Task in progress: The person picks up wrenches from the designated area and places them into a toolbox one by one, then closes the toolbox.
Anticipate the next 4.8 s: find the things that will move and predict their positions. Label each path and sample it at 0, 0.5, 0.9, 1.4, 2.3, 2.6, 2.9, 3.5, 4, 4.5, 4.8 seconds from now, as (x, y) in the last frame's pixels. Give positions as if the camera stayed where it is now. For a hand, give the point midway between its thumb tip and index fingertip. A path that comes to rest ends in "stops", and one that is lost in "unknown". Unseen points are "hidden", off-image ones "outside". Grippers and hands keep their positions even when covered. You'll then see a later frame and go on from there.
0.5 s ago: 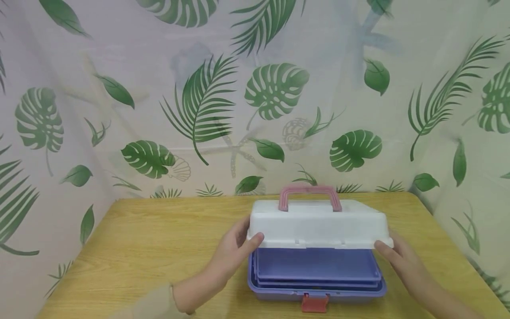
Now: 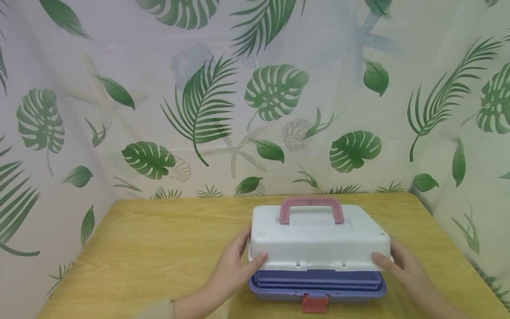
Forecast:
left hand: (268, 230) (268, 243) (268, 249) unknown
right hand: (371, 234) (370, 246) (367, 250) (366, 253) (369, 254) (368, 256) (365, 259) (341, 270) (333, 271) stops

